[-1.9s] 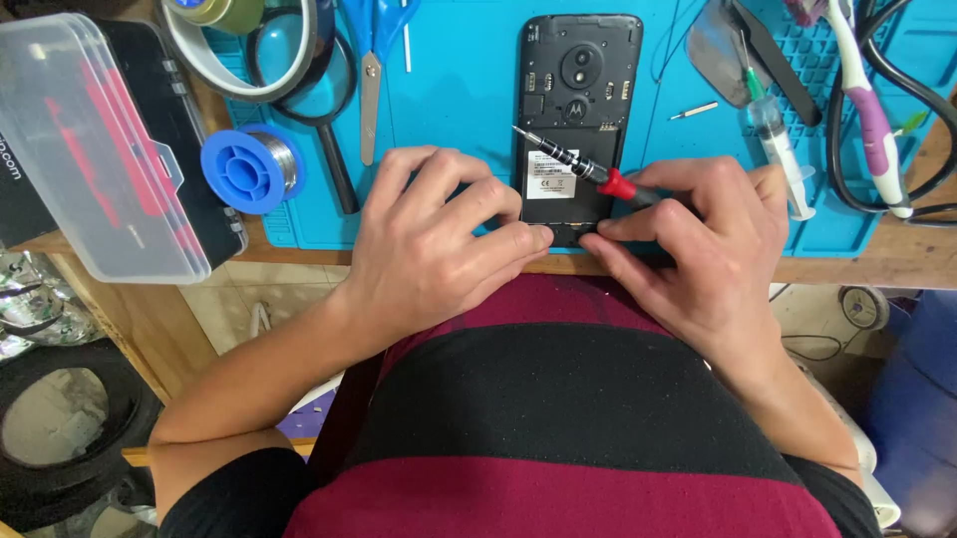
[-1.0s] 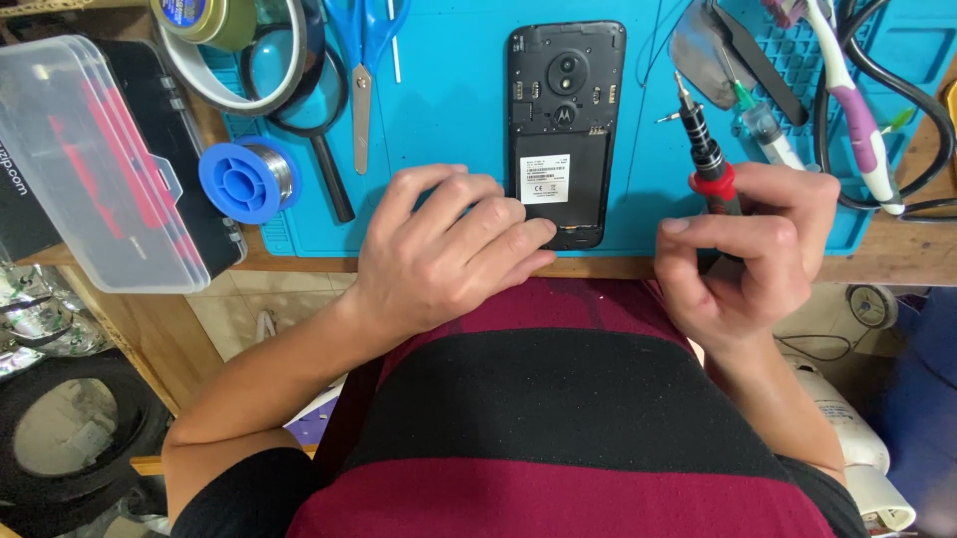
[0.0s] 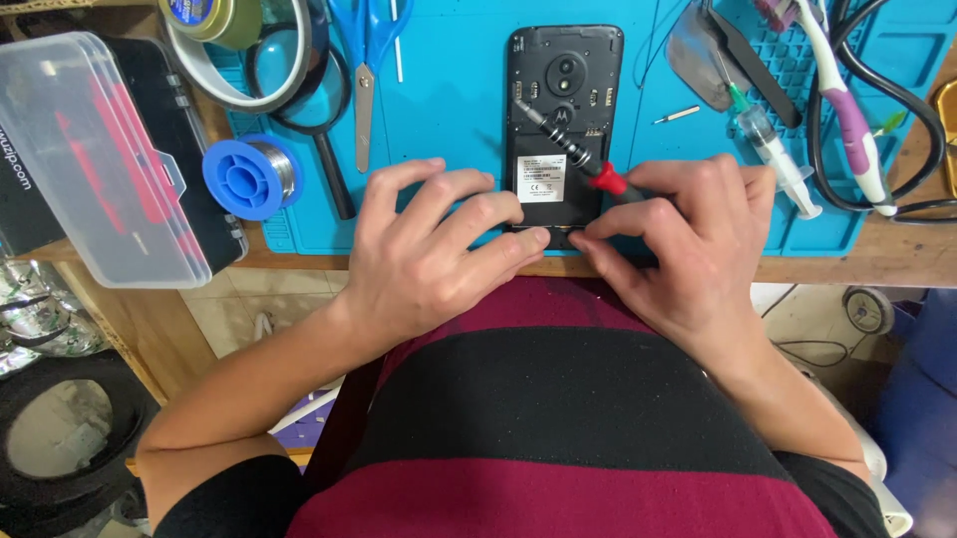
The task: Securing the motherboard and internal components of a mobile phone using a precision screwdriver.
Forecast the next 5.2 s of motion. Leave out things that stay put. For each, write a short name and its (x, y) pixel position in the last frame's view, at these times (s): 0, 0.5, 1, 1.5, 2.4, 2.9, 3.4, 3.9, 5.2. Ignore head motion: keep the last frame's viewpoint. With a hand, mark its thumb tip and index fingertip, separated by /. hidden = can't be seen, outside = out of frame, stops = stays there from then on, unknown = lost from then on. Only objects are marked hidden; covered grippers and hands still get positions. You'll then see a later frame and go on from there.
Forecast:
black smartphone without back cover: (561, 138) (561, 141) (560, 142) (551, 144) (587, 251) (597, 266) (603, 286) (596, 283) (570, 255)
red and black precision screwdriver: (613, 182) (705, 181) (698, 200) (713, 196) (785, 218) stops
left hand: (547, 225)/(530, 236) (549, 246)/(541, 223) (548, 242)/(528, 223) (532, 249)/(516, 229) (568, 324)/(560, 253) (571, 337)/(559, 268) (575, 341)/(582, 256) (574, 321)/(574, 253) (573, 344)/(570, 282)
right hand: (574, 222)/(606, 220) (659, 214)/(669, 211) (684, 226)/(686, 216) (670, 228)/(703, 215) (626, 290)/(652, 221) (614, 306)/(629, 239) (607, 314)/(627, 248) (598, 322)/(615, 244) (623, 345)/(625, 276)

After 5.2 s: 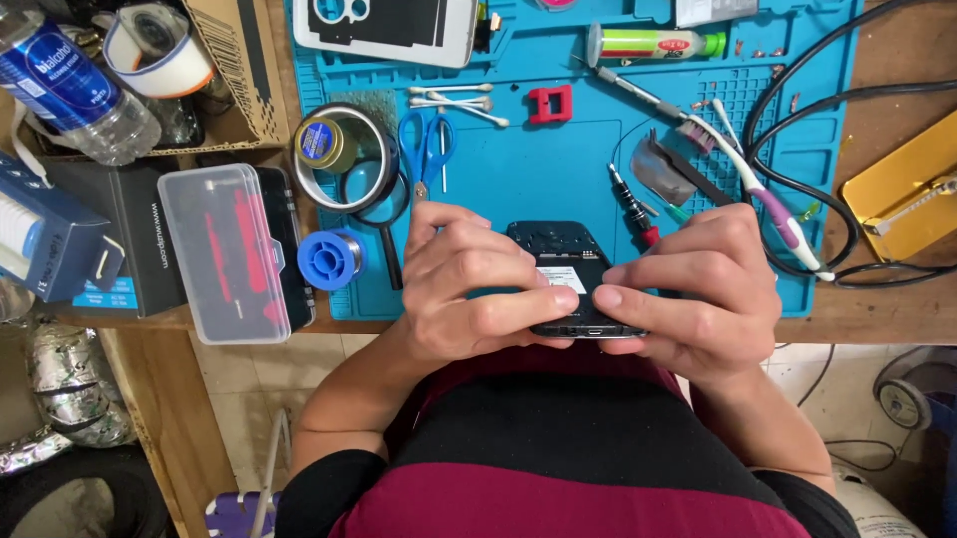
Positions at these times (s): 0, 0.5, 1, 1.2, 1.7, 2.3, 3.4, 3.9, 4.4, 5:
black smartphone without back cover: (568, 278) (566, 245) (586, 172) (614, 148) (525, 218) (537, 196) (455, 190) (462, 185) (457, 184) (467, 184)
red and black precision screwdriver: (648, 235) (648, 235) (648, 235) (648, 235) (648, 235) (648, 235) (652, 249) (729, 264) (683, 227) (705, 253)
left hand: (575, 336)/(569, 291) (570, 309)/(574, 300) (560, 286)/(570, 294) (574, 314)/(531, 260) (532, 301)/(543, 274) (566, 288)/(574, 302) (392, 217)/(500, 161) (394, 201)/(498, 138) (391, 206)/(510, 163) (420, 202)/(487, 143)
right hand: (611, 343)/(607, 293) (612, 316)/(642, 278) (649, 291)/(608, 289) (641, 276)/(610, 285) (544, 292)/(565, 307) (564, 273)/(578, 304) (645, 268)/(689, 270) (780, 304)/(807, 287) (674, 263)/(705, 271) (678, 268)/(704, 284)

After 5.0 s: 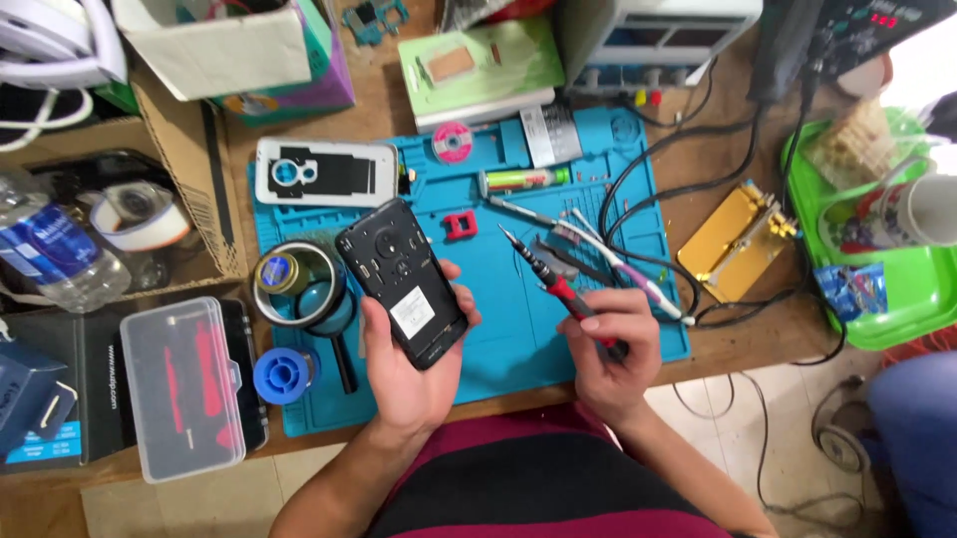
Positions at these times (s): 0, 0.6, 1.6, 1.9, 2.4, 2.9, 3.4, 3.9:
black smartphone without back cover: (404, 282) (405, 284) (406, 289) (396, 292) (421, 291) (423, 293) (422, 291) (411, 289)
red and black precision screwdriver: (567, 294) (582, 297) (607, 276) (612, 275) (608, 278) (618, 288) (614, 283) (616, 271)
left hand: (368, 300)/(416, 252) (370, 297)/(426, 272) (368, 294)/(415, 255) (355, 310)/(420, 257) (406, 305)/(434, 257) (406, 308)/(439, 274) (399, 299)/(438, 264) (360, 291)/(412, 247)
right hand: (569, 319)/(588, 328) (639, 364)/(612, 326) (560, 369)/(592, 321) (545, 337)/(581, 315) (544, 338)/(576, 324) (559, 337)/(595, 340) (568, 345)/(619, 339) (635, 331)/(653, 314)

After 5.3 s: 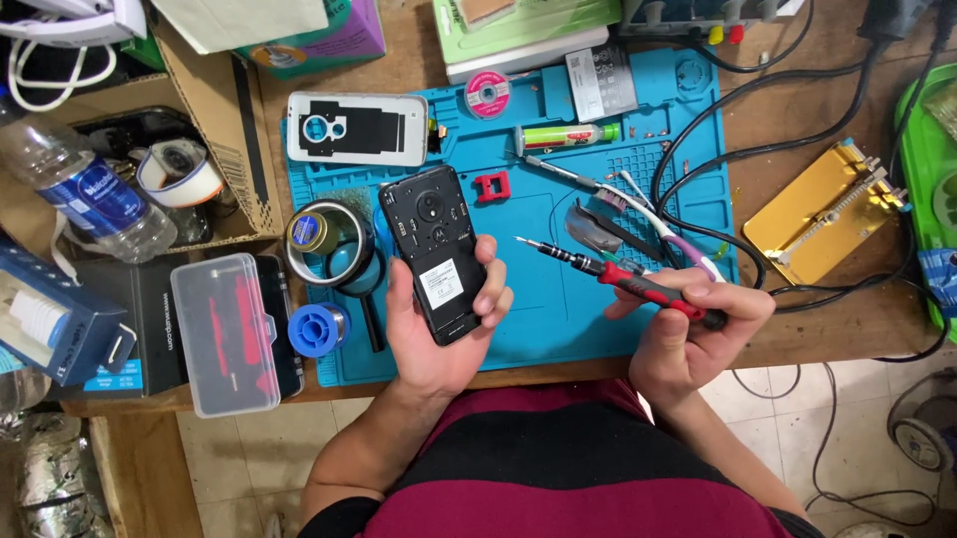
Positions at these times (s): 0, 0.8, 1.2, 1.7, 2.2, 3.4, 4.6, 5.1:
red and black precision screwdriver: (621, 278) (649, 270) (608, 302) (565, 339) (554, 338) (560, 336) (537, 352) (542, 348)
left hand: (398, 260)/(451, 221) (392, 257)/(461, 215) (399, 256)/(455, 221) (401, 259)/(472, 241) (404, 262)/(475, 244) (418, 267)/(455, 239) (432, 270)/(467, 238) (410, 261)/(482, 253)
right hand: (670, 319)/(695, 300) (699, 303)/(719, 292) (648, 308)/(690, 299) (601, 347)/(655, 339) (587, 345)/(631, 337) (589, 387)/(606, 305) (549, 376)/(535, 358) (561, 373)/(549, 319)

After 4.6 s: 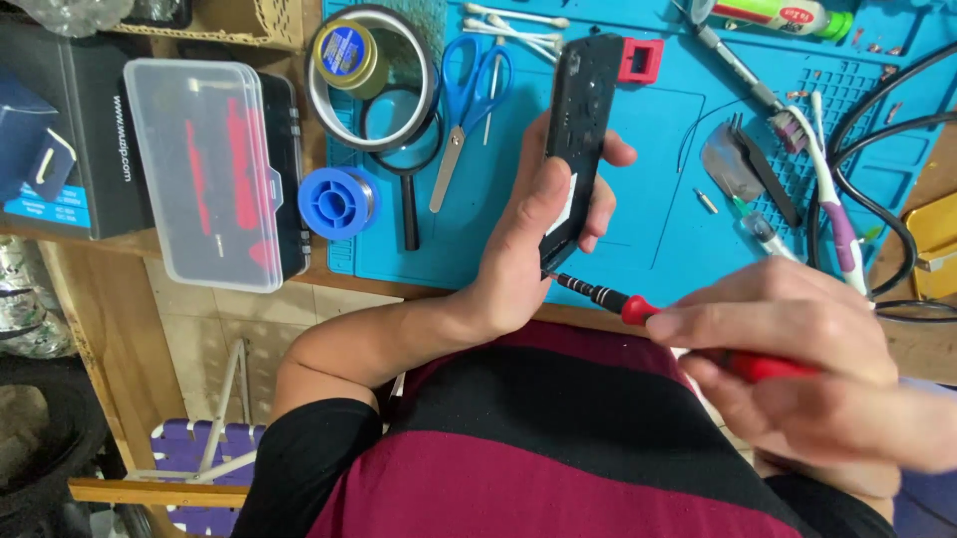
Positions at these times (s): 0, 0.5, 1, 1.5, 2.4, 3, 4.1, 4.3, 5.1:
black smartphone without back cover: (576, 155) (560, 161) (578, 158) (574, 153) (574, 149) (575, 151) (557, 139) (559, 140) (566, 146)
red and black precision screwdriver: (665, 321) (664, 313) (679, 323) (815, 333) (727, 328) (694, 301) (650, 293) (653, 294) (640, 300)
left hand: (557, 170)/(600, 128) (519, 145)/(622, 159) (534, 133)/(646, 160) (528, 126)/(627, 115) (526, 119)/(649, 147) (533, 124)/(637, 130) (519, 122)/(605, 115) (519, 124)/(609, 110) (525, 124)/(638, 145)
right hand: (678, 358)/(658, 327) (681, 351)/(688, 279) (712, 378)/(697, 286) (789, 366)/(914, 375) (761, 370)/(780, 351) (655, 311)/(829, 338) (626, 314)/(645, 266) (622, 321)/(654, 268) (624, 306)/(824, 375)

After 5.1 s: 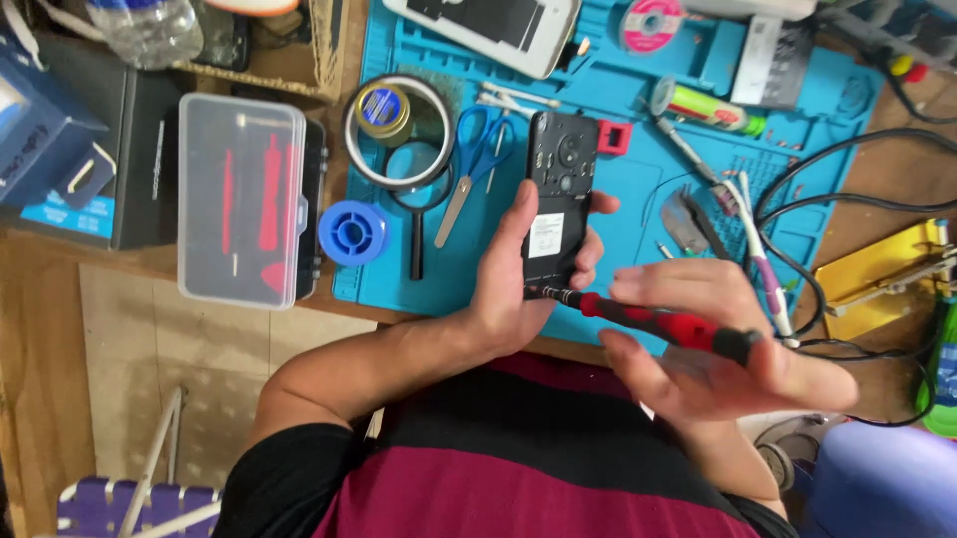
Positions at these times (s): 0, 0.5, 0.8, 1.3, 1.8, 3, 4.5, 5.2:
black smartphone without back cover: (558, 203) (553, 203) (547, 198) (546, 197) (549, 197) (626, 300) stops
red and black precision screwdriver: (628, 315) (624, 324) (635, 298) (631, 325) (632, 326) (861, 317) (846, 319) (832, 340)
small red magnetizer block: (613, 138) (613, 138) (613, 138) (613, 138) (613, 138) (613, 138) (646, 215) (631, 198)
left hand: (528, 184)/(612, 207) (520, 183)/(604, 204) (516, 183)/(586, 181) (522, 185)/(592, 197) (523, 185)/(593, 192) (610, 274)/(641, 207) (680, 240)/(709, 156) (650, 205)/(660, 183)
right hand: (611, 326)/(759, 354) (624, 348)/(618, 300) (618, 304)/(775, 307) (632, 339)/(628, 302) (615, 339)/(626, 303) (885, 340)/outside (878, 350)/outside (918, 389)/(922, 369)

